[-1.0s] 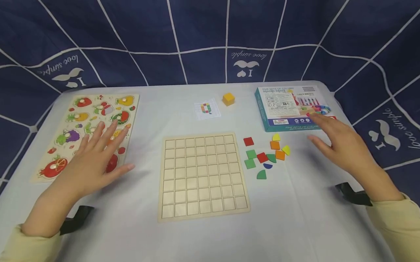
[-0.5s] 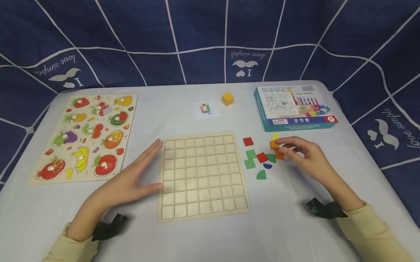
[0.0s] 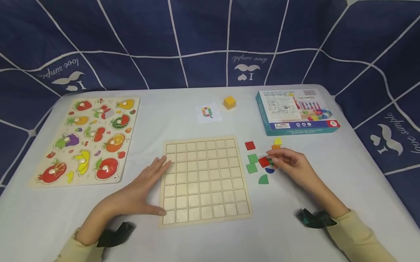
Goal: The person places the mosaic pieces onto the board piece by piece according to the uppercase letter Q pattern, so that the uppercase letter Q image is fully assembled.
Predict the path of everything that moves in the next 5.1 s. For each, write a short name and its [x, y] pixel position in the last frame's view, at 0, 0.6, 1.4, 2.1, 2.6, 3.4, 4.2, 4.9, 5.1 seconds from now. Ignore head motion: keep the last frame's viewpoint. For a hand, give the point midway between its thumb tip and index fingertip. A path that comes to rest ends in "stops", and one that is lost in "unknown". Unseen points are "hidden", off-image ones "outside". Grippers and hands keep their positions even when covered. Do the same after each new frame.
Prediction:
green square tile: [253, 158] [253, 158] [251, 157] [247, 157] [227, 158] [223, 161] [215, 163] stops
right hand: [270, 158] [258, 159] [254, 160] [247, 159] [227, 160] [223, 163] [214, 165] [211, 165] [223, 159]

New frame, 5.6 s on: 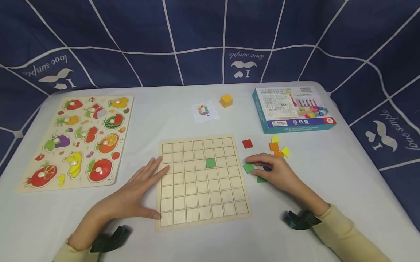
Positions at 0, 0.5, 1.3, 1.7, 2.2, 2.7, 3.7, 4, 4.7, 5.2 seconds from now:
green square tile: [249, 167] [248, 167] [225, 165] [213, 172] stops
red square tile: [260, 158] [260, 158] [260, 158] [260, 158] [260, 158] [260, 158] [260, 158] [260, 159] [257, 157] [243, 156]
right hand: [248, 168] [247, 171] [223, 171] [210, 177] [208, 177] [208, 176] [262, 160] [260, 161] [255, 159] [239, 159]

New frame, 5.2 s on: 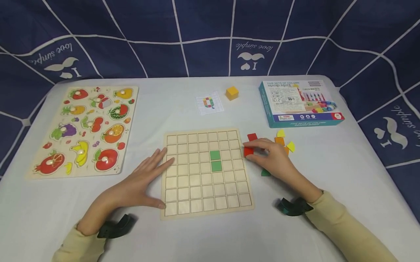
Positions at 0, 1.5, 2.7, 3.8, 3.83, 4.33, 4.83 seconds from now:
red square tile: [249, 151] [206, 178] stops
green quarter-circle tile: [265, 173] [265, 173] [266, 172] [261, 168] [261, 168] [251, 160] [231, 169]
right hand: [244, 153] [199, 181] [266, 174] [264, 171] [263, 170] [250, 158] [226, 165]

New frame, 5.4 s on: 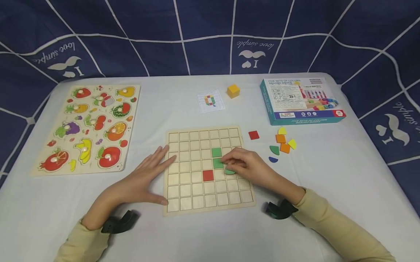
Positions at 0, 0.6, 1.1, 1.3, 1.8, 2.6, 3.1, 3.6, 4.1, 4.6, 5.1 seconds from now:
green quarter-circle tile: [230, 171] [224, 171] [219, 175] stops
green quarter-circle tile: [275, 150] [275, 150] [275, 150] [275, 150] [275, 150] [274, 150] [274, 150] [272, 151] [271, 151] [238, 153] [198, 171]
right hand: [221, 167] [222, 171] [217, 175] [217, 176] [219, 175] [257, 152] [276, 150] [272, 153] [271, 154] [237, 154] [196, 172]

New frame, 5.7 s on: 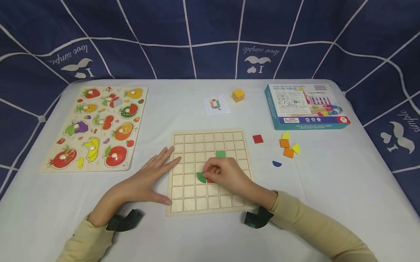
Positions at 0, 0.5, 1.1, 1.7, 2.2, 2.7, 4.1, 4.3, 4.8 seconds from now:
orange square tile: [289, 152] [289, 152] [289, 152] [289, 152] [289, 152] [289, 153] [272, 150] [253, 148] [202, 161]
right hand: [200, 178] [197, 178] [197, 180] [204, 174] [277, 147] [293, 153] [272, 153] [252, 150] [199, 163]

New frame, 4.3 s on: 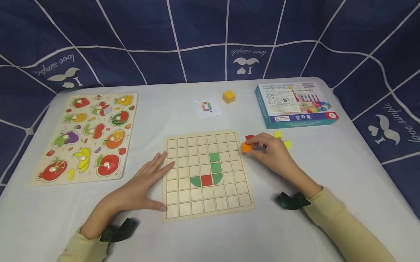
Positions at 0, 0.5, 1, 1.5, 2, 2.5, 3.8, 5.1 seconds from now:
orange square tile: [246, 148] [196, 164] [194, 169] stops
orange square tile: [276, 142] [276, 142] [276, 142] [276, 142] [277, 141] [277, 141] [274, 146] [194, 158]
right hand: [245, 150] [193, 166] [189, 172] [191, 173] [247, 147] [279, 142] [273, 148] [189, 160]

